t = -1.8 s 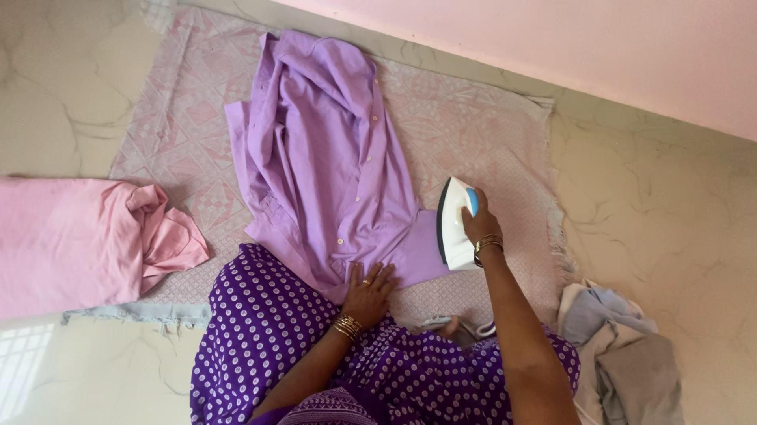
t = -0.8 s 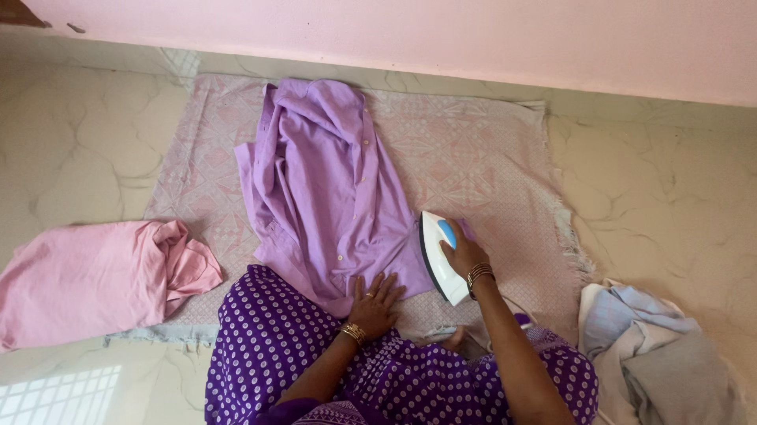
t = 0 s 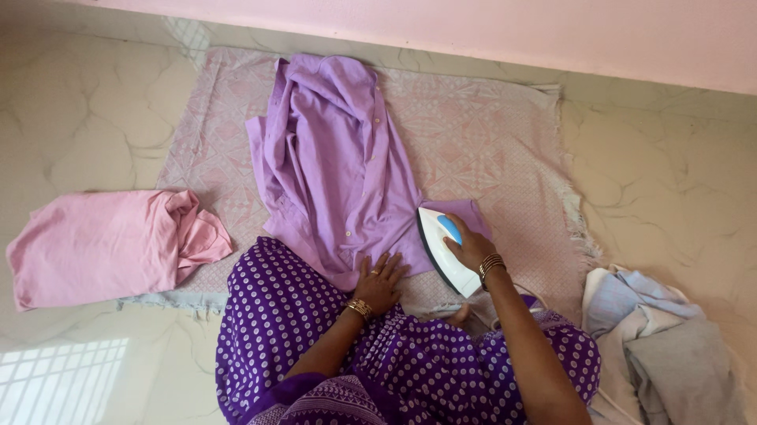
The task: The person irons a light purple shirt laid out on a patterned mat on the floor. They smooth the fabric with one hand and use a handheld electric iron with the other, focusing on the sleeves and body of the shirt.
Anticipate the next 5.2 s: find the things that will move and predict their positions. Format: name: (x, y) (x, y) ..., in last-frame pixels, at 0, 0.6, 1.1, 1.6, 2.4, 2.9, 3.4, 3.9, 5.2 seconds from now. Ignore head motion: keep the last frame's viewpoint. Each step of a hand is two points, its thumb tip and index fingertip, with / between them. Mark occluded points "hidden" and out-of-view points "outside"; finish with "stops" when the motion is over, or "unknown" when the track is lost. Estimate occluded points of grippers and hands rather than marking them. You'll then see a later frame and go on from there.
white and blue electric iron: (451, 250) (458, 260) (460, 259) (465, 260) (458, 260) (461, 251) (464, 211) (469, 216) (545, 247)
left hand: (400, 293)/(407, 266) (398, 291)/(402, 264) (392, 282)/(392, 262) (389, 282)/(394, 263) (389, 281)/(394, 261) (402, 275)/(404, 250) (406, 273)/(406, 249) (406, 274)/(407, 249) (395, 279)/(400, 256)
right hand: (445, 241)/(449, 215) (457, 260)/(447, 230) (467, 255)/(444, 241) (470, 259)/(446, 248) (465, 256)/(438, 249) (460, 248)/(468, 221) (465, 201)/(478, 180) (473, 204)/(484, 184) (543, 253)/(580, 255)

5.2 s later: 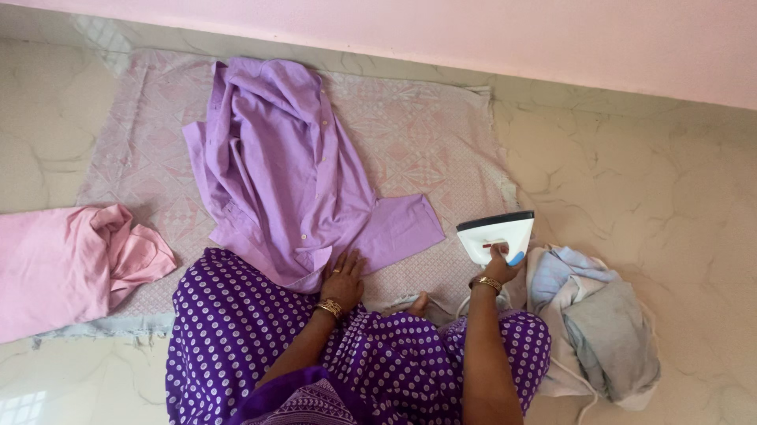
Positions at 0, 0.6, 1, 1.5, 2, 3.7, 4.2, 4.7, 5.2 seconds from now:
light purple shirt: (282, 175) (282, 175) (296, 174) (315, 170) (299, 189) (330, 245) (304, 191) (375, 93) (305, 216)
left hand: (361, 282)/(365, 259) (349, 274)/(353, 259) (318, 267)/(314, 272) (339, 267)/(336, 264) (278, 268)/(264, 258) outside outside outside (335, 193)/(326, 171)
right hand: (495, 243)/(526, 242) (492, 256)/(506, 251) (355, 288)/(358, 259) (372, 258)/(372, 252) (363, 284)/(367, 257) (318, 277)/(309, 278) (628, 184)/(627, 181) (742, 103)/(724, 129) (414, 248)/(422, 234)

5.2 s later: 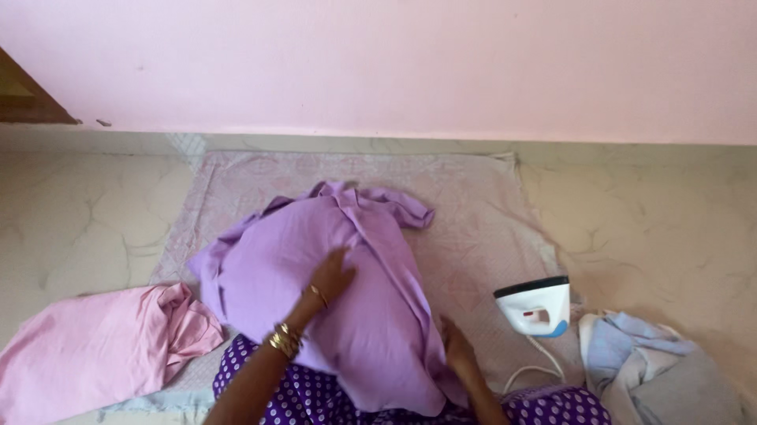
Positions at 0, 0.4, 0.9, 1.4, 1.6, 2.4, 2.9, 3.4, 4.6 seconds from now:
light purple shirt: (329, 289) (306, 274) (313, 279) (317, 284) (319, 289) (316, 284) stops
left hand: (355, 267)/(347, 245) (372, 319)/(360, 298) (328, 358)/(333, 338) (327, 393)/(336, 367) (334, 400)/(343, 379) (343, 297)/(342, 290) (351, 317)/(339, 300) (348, 288)/(336, 282) (378, 286)/(367, 265)
right hand: (433, 325)/(441, 309) (355, 417)/(350, 404) (432, 302)/(430, 302) (426, 258)/(422, 252) (450, 289)/(448, 283) (456, 296)/(456, 292) (460, 302)/(465, 293) (449, 284)/(454, 275) (447, 279)/(468, 277)

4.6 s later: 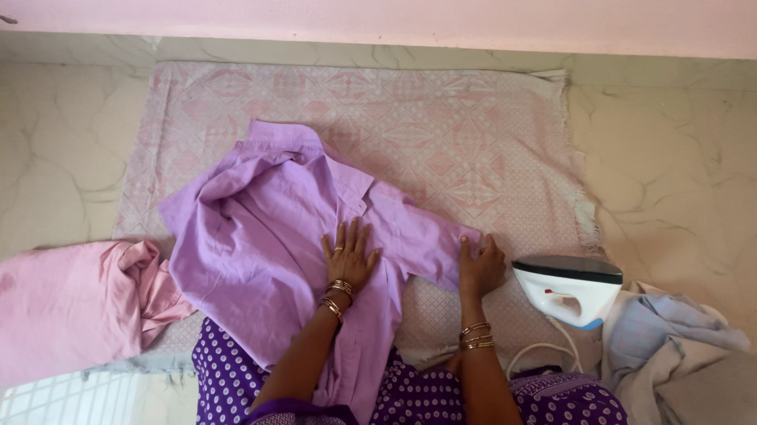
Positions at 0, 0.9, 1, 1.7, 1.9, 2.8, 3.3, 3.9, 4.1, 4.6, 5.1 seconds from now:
white and blue electric iron: (568, 289) (568, 289) (568, 289) (568, 289) (568, 289) (576, 288) (501, 282) (436, 264) (436, 259) (443, 253) (467, 269)
left hand: (378, 250)/(366, 223) (374, 251)/(365, 226) (375, 251)/(366, 226) (399, 309)/(398, 275) (397, 310)/(397, 278) (394, 312)/(394, 281) (406, 319)/(409, 289) (412, 316)/(414, 285) stops
right hand: (462, 243)/(487, 241) (490, 237)/(501, 228) (485, 241)/(505, 223) (486, 278)/(499, 267) (485, 275)/(494, 263) (556, 294)/(606, 302) (513, 277)/(541, 266) (441, 244)/(459, 222) (444, 239)/(461, 221) (450, 234)/(471, 216) (478, 247)/(503, 233)

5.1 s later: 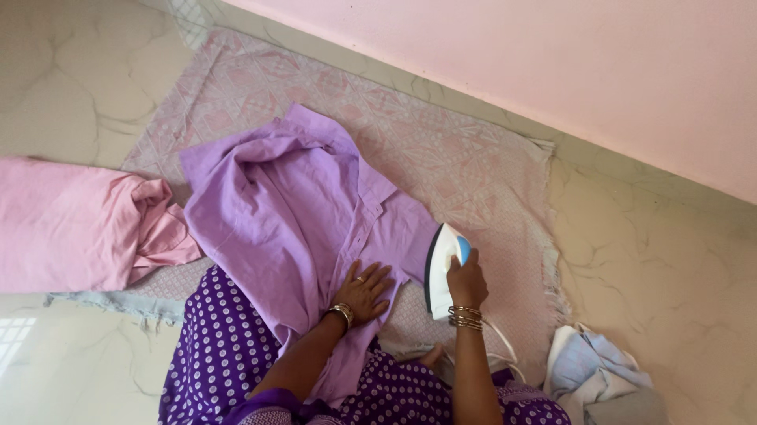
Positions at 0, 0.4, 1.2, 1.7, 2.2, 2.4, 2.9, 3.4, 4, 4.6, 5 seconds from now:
white and blue electric iron: (448, 270) (468, 287) (474, 288) (449, 292) (440, 280) (439, 275) (435, 256) (436, 248) (433, 259) (437, 302) (451, 307)
left hand: (389, 302)/(393, 277) (385, 298)/(391, 274) (379, 294)/(388, 270) (380, 294)/(387, 273) (381, 293)/(390, 272) (382, 292)/(389, 272) (382, 291)/(389, 272) (383, 292)/(385, 276) (383, 292)/(387, 276) (380, 297)/(389, 276) (396, 319)/(409, 295)
right hand: (454, 257)/(473, 250) (474, 275)/(493, 272) (483, 277)/(503, 276) (451, 282)/(463, 264) (442, 275)/(450, 249) (443, 267)/(450, 245) (438, 246)/(452, 229) (438, 236)/(455, 222) (434, 248)/(449, 228) (439, 295)/(448, 269) (451, 298)/(469, 277)

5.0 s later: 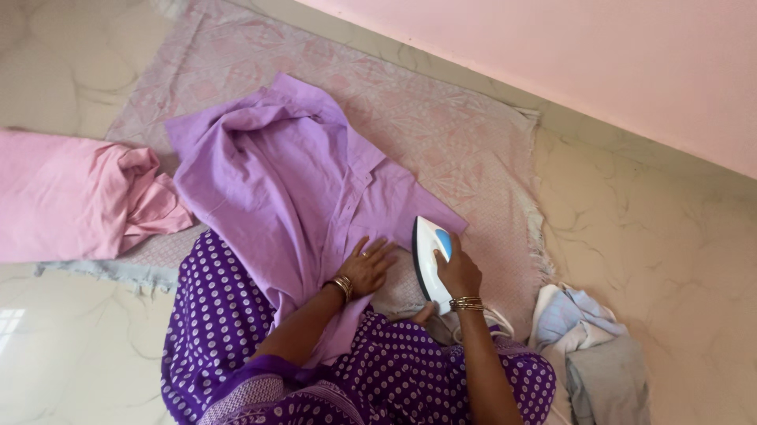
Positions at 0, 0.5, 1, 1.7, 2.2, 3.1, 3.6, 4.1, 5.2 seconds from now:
white and blue electric iron: (435, 262) (457, 245) (460, 236) (433, 221) (412, 220) (401, 224) (401, 213) (400, 219) (399, 236)
left hand: (384, 275)/(395, 253) (384, 281)/(394, 261) (384, 278)/(394, 257) (380, 275)/(388, 257) (376, 275)/(383, 257) (377, 275)/(384, 256) (374, 276)/(381, 259) (371, 276)/(373, 255) (368, 272)/(374, 251)
right hand: (435, 252)/(452, 232) (464, 229)/(486, 224) (466, 221)/(488, 213) (435, 209)/(452, 195) (414, 208)/(426, 190) (402, 213)/(414, 195) (407, 201)/(422, 187) (403, 208)/(416, 192) (403, 226)/(414, 207)

